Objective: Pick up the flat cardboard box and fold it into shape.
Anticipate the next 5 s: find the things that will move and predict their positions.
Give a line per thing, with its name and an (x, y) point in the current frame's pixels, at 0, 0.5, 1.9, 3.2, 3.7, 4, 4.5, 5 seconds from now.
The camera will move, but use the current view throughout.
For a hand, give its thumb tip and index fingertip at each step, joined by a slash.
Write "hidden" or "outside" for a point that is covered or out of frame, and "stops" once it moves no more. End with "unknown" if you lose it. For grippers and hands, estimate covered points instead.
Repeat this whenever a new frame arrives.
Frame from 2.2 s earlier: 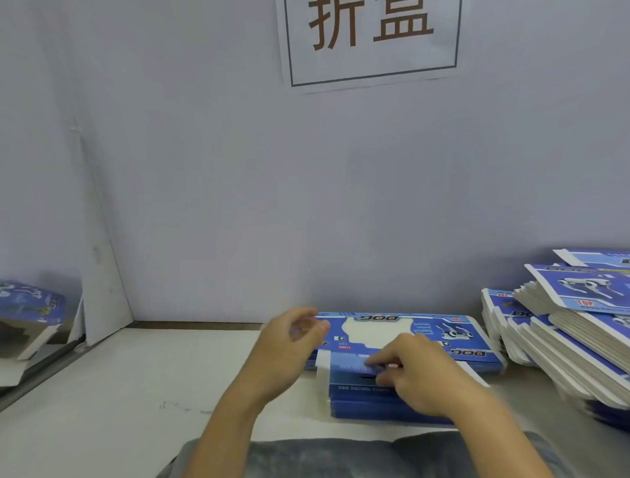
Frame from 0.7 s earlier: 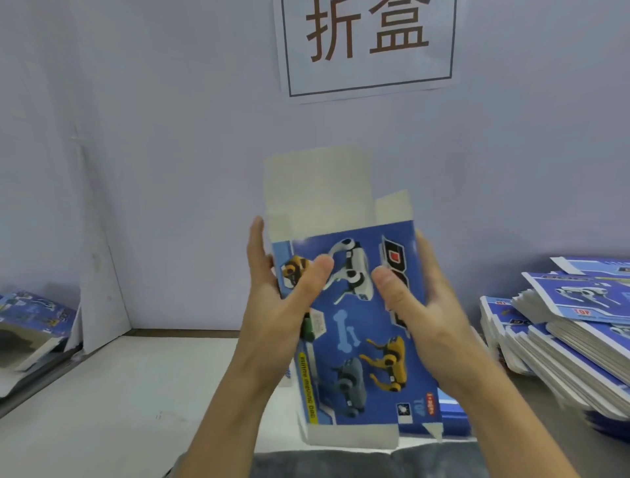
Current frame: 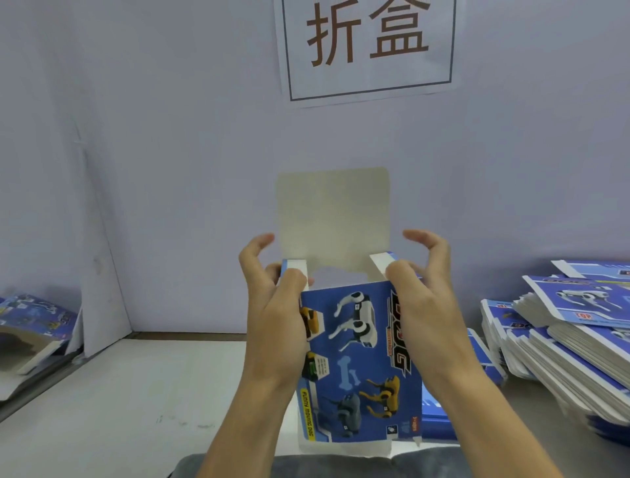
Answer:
blue robot dog cardboard box: (352, 350) (356, 346) (352, 345) (350, 348) (346, 344) (337, 341) (344, 343) (350, 343)
left hand: (299, 274)/(298, 236) (330, 274)/(314, 262) (298, 267)/(296, 227) (324, 276)/(326, 281) (338, 298)/(335, 286) (343, 293)/(335, 282) (370, 310)/(354, 282) (323, 276)/(321, 263)
right hand: (388, 261)/(391, 235) (384, 276)/(382, 262) (387, 270)/(388, 217) (388, 274)/(372, 282) (380, 279)/(370, 290) (372, 274)/(364, 295) (380, 275)/(379, 255) (349, 275)/(355, 245)

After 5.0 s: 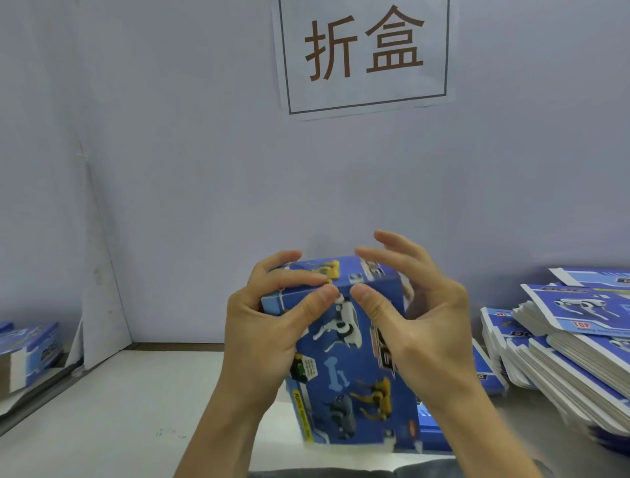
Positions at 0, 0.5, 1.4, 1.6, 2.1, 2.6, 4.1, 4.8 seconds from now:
blue robot dog cardboard box: (349, 357) (281, 272) (349, 396) (355, 400) (355, 398) (356, 395) hidden hidden
blue robot dog cardboard box: (425, 416) (425, 416) (425, 416) (425, 416) (425, 416) (425, 416) (358, 296) (322, 289)
left hand: (322, 290)/(321, 277) (212, 282)/(232, 291) (314, 300)/(315, 309) (308, 309)/(322, 321) (310, 302)/(307, 318) (317, 316)/(311, 294) (247, 307)/(243, 294) (343, 296)/(276, 247)
right hand: (348, 288)/(353, 259) (320, 296)/(325, 328) (366, 302)/(348, 288) (376, 305)/(361, 316) (381, 305)/(369, 315) (356, 327)/(371, 293) (405, 309)/(384, 307) (356, 295)/(395, 225)

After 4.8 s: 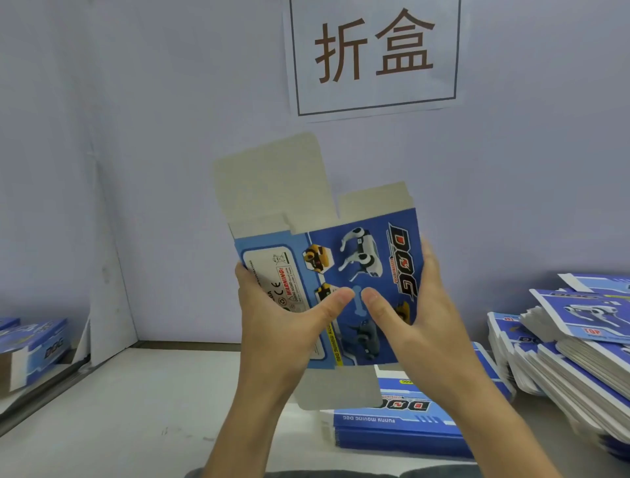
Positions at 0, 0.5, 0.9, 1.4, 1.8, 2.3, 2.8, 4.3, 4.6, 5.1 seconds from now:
blue robot dog cardboard box: (335, 291) (375, 334) (365, 344) (362, 369) (360, 364) (367, 360) (367, 362) (331, 312) (289, 268) (352, 356)
left hand: (353, 298)/(285, 248) (386, 298)/(350, 253) (352, 290)/(328, 244) (290, 277)/(292, 247) (270, 260)/(301, 268) (314, 279)/(322, 276) (319, 268)/(321, 270) (263, 264)/(267, 250) (210, 279)/(225, 287) (307, 281)/(283, 268)
right hand: (366, 297)/(405, 228) (407, 270)/(445, 198) (386, 278)/(394, 240) (384, 273)/(382, 260) (423, 254)/(379, 268) (399, 284)/(374, 273) (398, 269)/(385, 265) (390, 265)/(381, 291) (319, 307)/(333, 350) (382, 326)/(389, 278)

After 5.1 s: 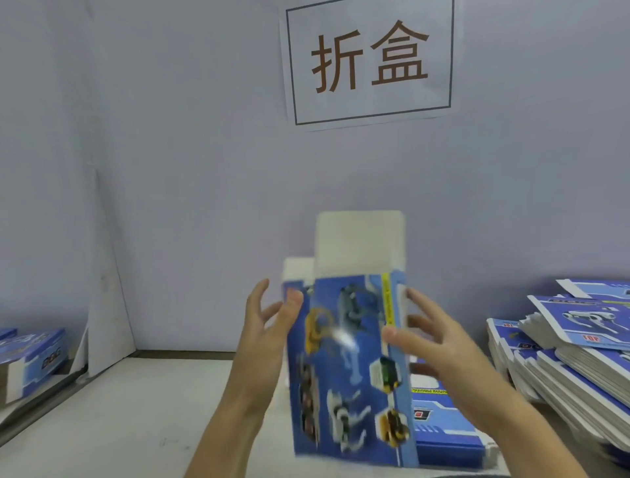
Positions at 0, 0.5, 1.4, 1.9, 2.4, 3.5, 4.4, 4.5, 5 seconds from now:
blue robot dog cardboard box: (349, 367) (350, 398) (352, 402) (354, 400) (381, 372) hidden hidden hidden hidden
blue robot dog cardboard box: (431, 416) (431, 416) (431, 416) (431, 416) (431, 416) (368, 283) (339, 308) stops
left hand: (304, 291)/(280, 277) (326, 319)/(319, 328) (326, 314)/(317, 320) (324, 324)/(311, 298) (346, 397)/(348, 344) (287, 303)/(261, 288) (340, 305)/(284, 283) (337, 301)/(280, 283) (314, 297)/(281, 293)
right hand: (380, 335)/(386, 286) (374, 314)/(357, 301) (369, 317)/(366, 324) (364, 329)/(373, 303) (518, 320)/(479, 299) (423, 267)/(422, 303) (369, 309)/(390, 256) (366, 311)/(385, 267) (377, 307)/(385, 278)

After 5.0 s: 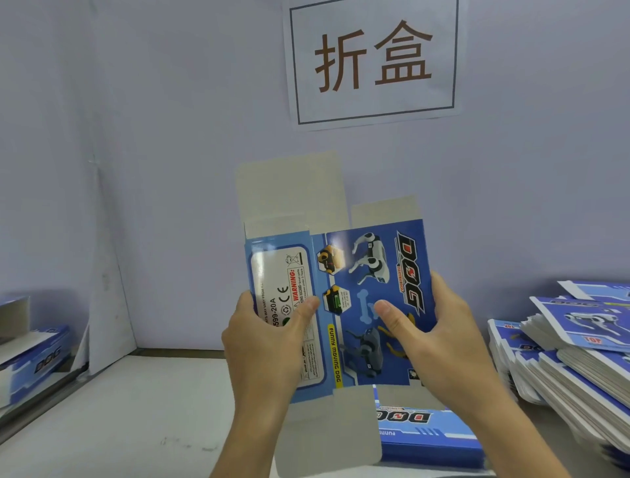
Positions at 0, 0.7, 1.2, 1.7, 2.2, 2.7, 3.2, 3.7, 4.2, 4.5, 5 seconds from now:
blue robot dog cardboard box: (340, 310) (336, 306) (390, 355) (394, 358) (373, 359) (365, 376) (365, 377) (370, 371) (371, 371) (366, 372) (365, 372)
left hand: (317, 296)/(284, 292) (341, 311)/(273, 278) (396, 355)/(302, 234) (405, 327)/(323, 232) (361, 282)/(325, 235) (293, 277)/(286, 237) (318, 271)/(320, 273) (307, 272)/(316, 259) (315, 275)/(322, 268) (320, 289)/(325, 288) (351, 312)/(340, 300)
right hand: (380, 308)/(388, 279) (387, 295)/(383, 289) (419, 266)/(438, 297) (426, 254)/(416, 232) (378, 298)/(392, 238) (401, 283)/(392, 237) (408, 265)/(381, 275) (398, 280)/(387, 263) (403, 273)/(393, 270) (398, 288)/(390, 285) (380, 309)/(388, 303)

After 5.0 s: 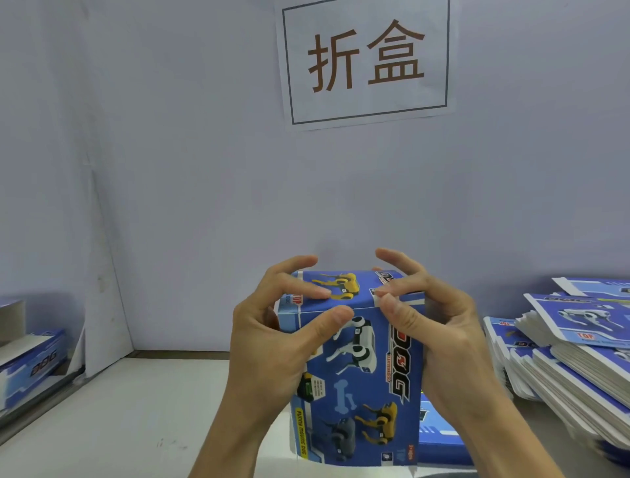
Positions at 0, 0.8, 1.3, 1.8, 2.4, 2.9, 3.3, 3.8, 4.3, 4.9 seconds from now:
blue robot dog cardboard box: (354, 370) (274, 295) (316, 274) (348, 374) (340, 409) (344, 406) (346, 403) (373, 361) (48, 206) hidden
blue robot dog cardboard box: (433, 422) (433, 422) (433, 422) (433, 422) (433, 422) (433, 422) (433, 422) (433, 422) (433, 422) (395, 411)
left hand: (342, 311)/(331, 299) (180, 283)/(197, 293) (247, 294)/(260, 305) (286, 277)/(264, 256) (287, 302)/(316, 333) (280, 308)/(298, 321) (311, 324)/(308, 310) (357, 400)/(335, 329) (174, 304)/(173, 293) (309, 345)/(308, 336)
right hand: (371, 307)/(379, 302) (330, 322)/(332, 352) (350, 293)/(368, 294) (365, 358)/(390, 261) (362, 309)/(342, 317) (379, 316)/(365, 324) (368, 332)/(359, 311) (440, 294)/(451, 278) (425, 336)/(428, 314) (378, 423)/(362, 393)

